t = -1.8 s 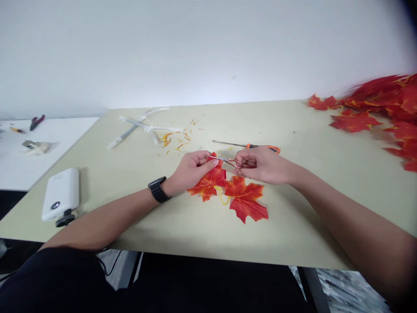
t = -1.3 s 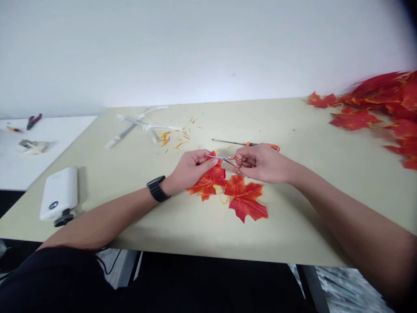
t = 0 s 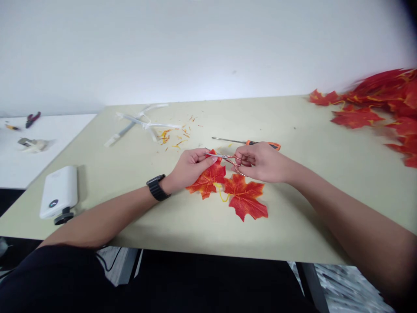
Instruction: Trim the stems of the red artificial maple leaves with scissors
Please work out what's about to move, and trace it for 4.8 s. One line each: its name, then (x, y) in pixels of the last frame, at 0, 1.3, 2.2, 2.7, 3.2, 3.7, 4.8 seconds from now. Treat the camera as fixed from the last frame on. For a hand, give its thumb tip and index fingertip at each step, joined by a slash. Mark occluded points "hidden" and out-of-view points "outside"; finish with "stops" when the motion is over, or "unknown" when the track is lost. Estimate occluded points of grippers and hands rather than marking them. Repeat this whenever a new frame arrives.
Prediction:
left hand: (219, 159)/(219, 163) (220, 158)/(218, 162) (220, 156)/(218, 161) (218, 155)/(217, 159) (214, 152)/(212, 162) stops
right hand: (234, 171)/(244, 168) (232, 172)/(242, 170) (232, 169)/(241, 169) (231, 169)/(238, 170) (230, 169)/(238, 171) (231, 173)/(234, 172) (230, 164)/(237, 167)

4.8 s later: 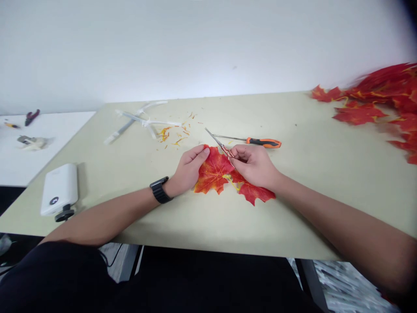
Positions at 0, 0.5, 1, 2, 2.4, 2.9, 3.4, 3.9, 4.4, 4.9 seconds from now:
small metal scissors with copper handles: (223, 148) (229, 144) (231, 142) (237, 136) (252, 126) (230, 144) (229, 153) stops
sprig of two red maple leaves: (231, 177) (231, 175) (237, 174) (235, 168) (231, 175) (226, 175) (223, 177) (226, 178) (224, 181) (222, 181)
left hand: (213, 149)/(211, 160) (212, 152)/(206, 163) (221, 156)/(216, 164) (218, 148)/(219, 151) (217, 149)/(218, 151) (212, 146)/(210, 151) (212, 149)/(208, 152) (216, 150)/(215, 154) (214, 151)/(212, 155) (214, 151)/(212, 157)
right hand: (230, 161)/(238, 164) (231, 157)/(239, 160) (225, 154)/(236, 162) (228, 147)/(239, 156) (241, 133)/(246, 146) (226, 153)/(241, 161) (231, 164)/(242, 165) (237, 166)/(244, 165) stops

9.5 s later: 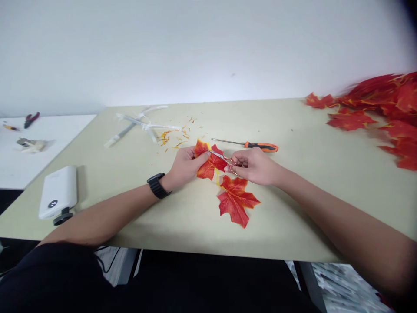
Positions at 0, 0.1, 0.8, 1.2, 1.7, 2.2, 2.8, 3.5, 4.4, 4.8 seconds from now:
right hand: (230, 170)/(243, 170) (230, 169)/(243, 170) (228, 169)/(241, 171) (225, 169)/(241, 171) (224, 169)/(240, 171) (223, 170)/(239, 172) (223, 170)/(238, 172) (224, 171)/(237, 172) (220, 170)/(233, 173) (219, 171)/(233, 173)

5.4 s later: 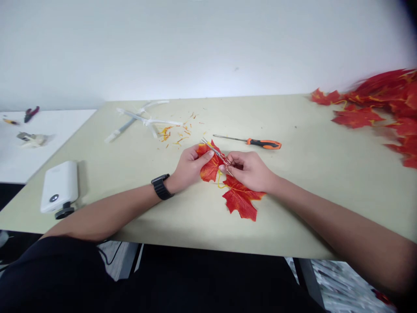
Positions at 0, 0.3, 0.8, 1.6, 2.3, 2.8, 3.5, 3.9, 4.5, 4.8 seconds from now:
right hand: (220, 168)/(234, 171) (220, 167)/(233, 171) (220, 167)/(233, 172) (222, 159)/(238, 166) (222, 168)/(237, 171) stops

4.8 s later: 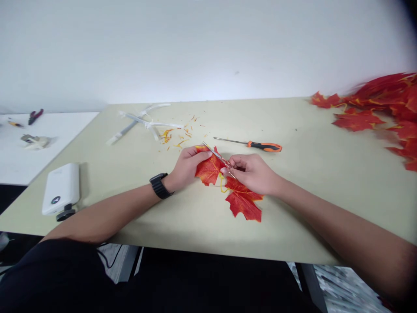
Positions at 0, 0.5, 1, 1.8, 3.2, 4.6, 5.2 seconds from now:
small metal scissors with copper handles: (222, 158) (221, 159) (222, 159) (221, 158) (227, 151) (222, 160) (223, 159)
sprig of two red maple leaves: (229, 183) (229, 183) (228, 186) (228, 186) (227, 183) (210, 194) (212, 194)
right hand: (221, 169)/(235, 176) (221, 171)/(235, 176) (223, 170)/(237, 175) (223, 169)/(239, 174) (224, 162)/(240, 167) (223, 170)/(238, 174) (224, 170)/(238, 173)

